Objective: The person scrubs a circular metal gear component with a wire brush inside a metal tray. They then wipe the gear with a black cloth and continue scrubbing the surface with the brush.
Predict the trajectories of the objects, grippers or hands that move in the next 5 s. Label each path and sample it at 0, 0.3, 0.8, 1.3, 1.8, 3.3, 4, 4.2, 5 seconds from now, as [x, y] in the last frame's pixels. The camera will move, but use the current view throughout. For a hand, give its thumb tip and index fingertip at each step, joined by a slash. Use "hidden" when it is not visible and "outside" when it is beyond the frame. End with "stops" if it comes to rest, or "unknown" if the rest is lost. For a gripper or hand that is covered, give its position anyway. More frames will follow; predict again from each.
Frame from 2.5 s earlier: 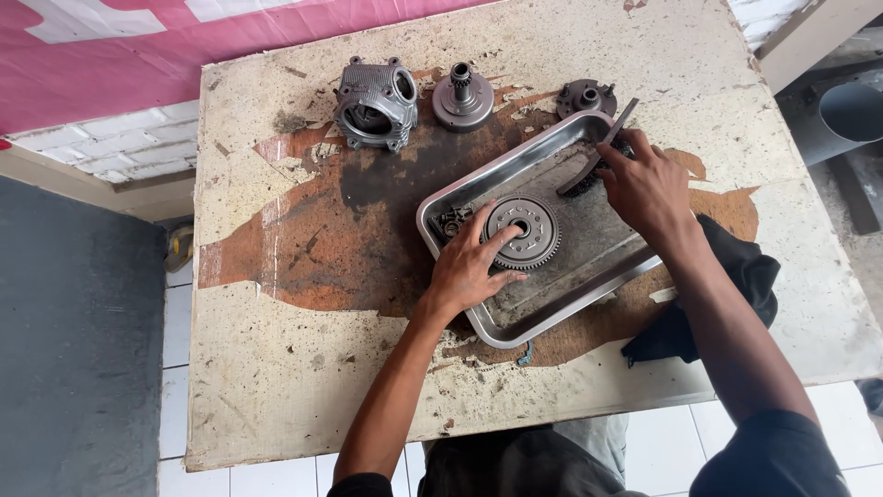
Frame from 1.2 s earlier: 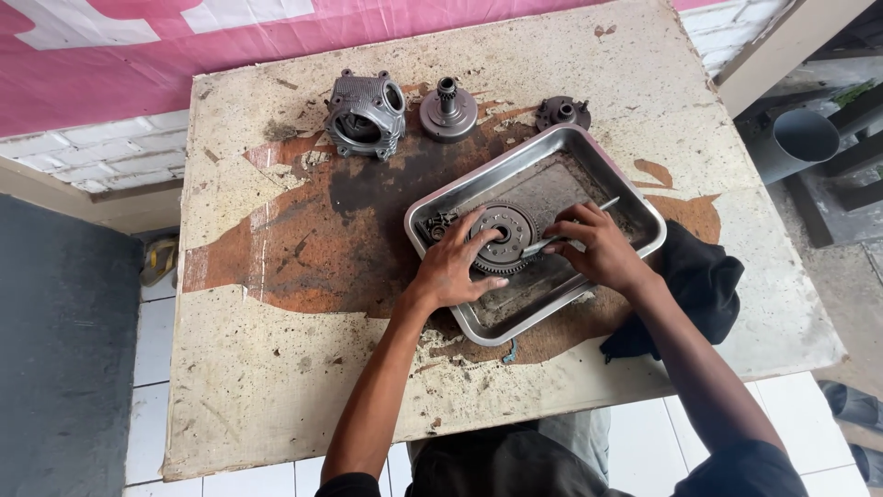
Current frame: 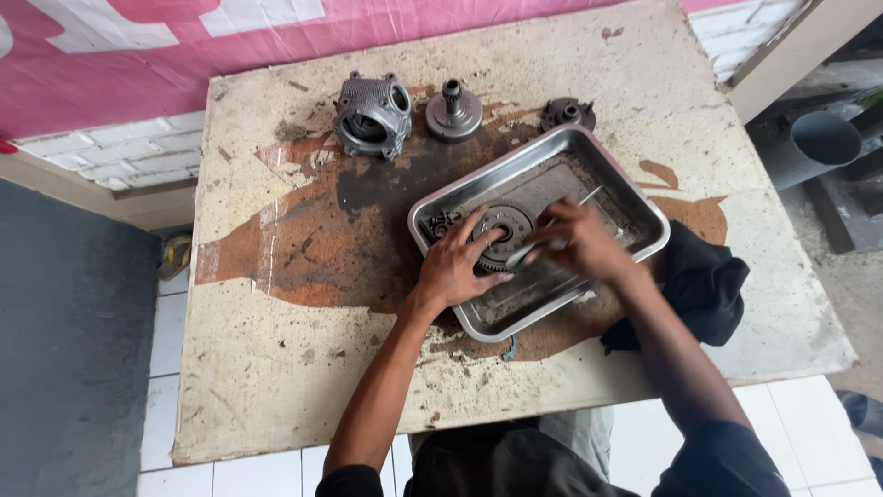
wire brush: [552, 229] [534, 249] [541, 257] [534, 259] [530, 257] [541, 250] [535, 255] [562, 230] [534, 257]
left hand: [507, 273]/[502, 233] [502, 275]/[501, 232] [501, 283]/[499, 240] [497, 280]/[500, 238] [486, 272]/[498, 233] [501, 278]/[500, 234] [494, 273]/[499, 234] [504, 275]/[501, 234] [493, 273]/[498, 234]
right hand: [527, 256]/[528, 245] [505, 282]/[505, 263] [502, 303]/[509, 276] [495, 304]/[505, 280] [494, 300]/[508, 274] [501, 294]/[518, 268] [493, 298]/[506, 269] [519, 266]/[535, 242] [492, 298]/[507, 269]

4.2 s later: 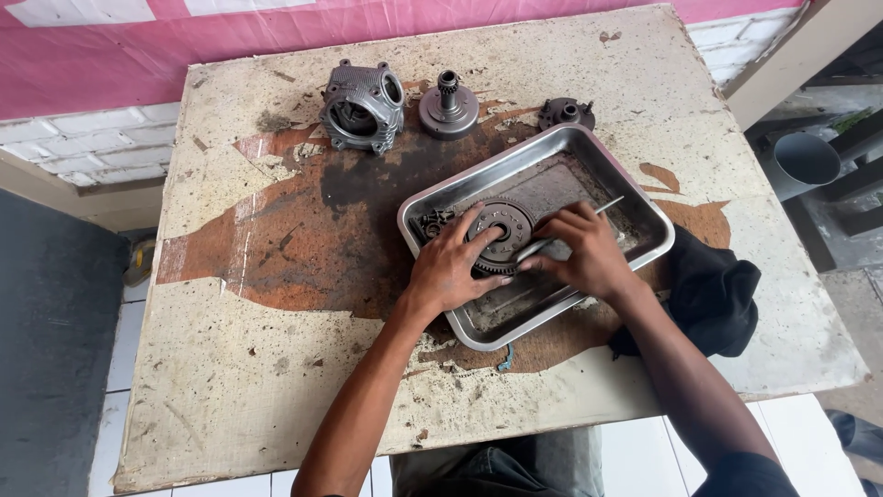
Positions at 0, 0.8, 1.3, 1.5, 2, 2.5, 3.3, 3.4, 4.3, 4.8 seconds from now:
wire brush: [566, 229] [535, 257] [543, 253] [549, 243] [551, 242] [555, 238] [554, 247] [548, 249] [547, 250] [555, 242]
right hand: [519, 268]/[535, 242] [489, 301]/[506, 270] [497, 294]/[512, 265] [505, 282]/[520, 254] [504, 280]/[521, 255] [511, 275]/[526, 253] [509, 285]/[522, 258] [507, 288]/[520, 259] [505, 290]/[519, 261] [511, 280]/[525, 253]

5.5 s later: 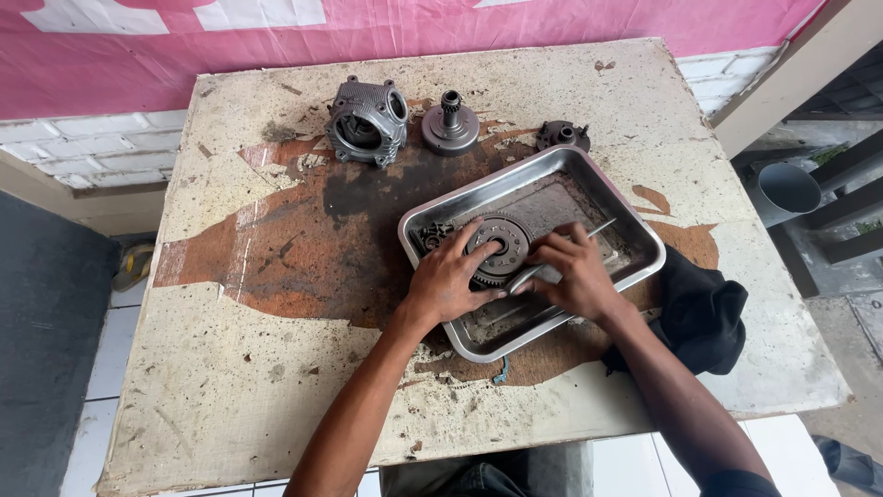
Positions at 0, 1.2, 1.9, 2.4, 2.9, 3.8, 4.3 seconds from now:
right hand: [513, 289]/[525, 267] [516, 281]/[530, 258] [513, 285]/[526, 260] [522, 280]/[534, 257] [522, 282]/[536, 260] [525, 278]/[539, 258] [529, 278]/[538, 259]

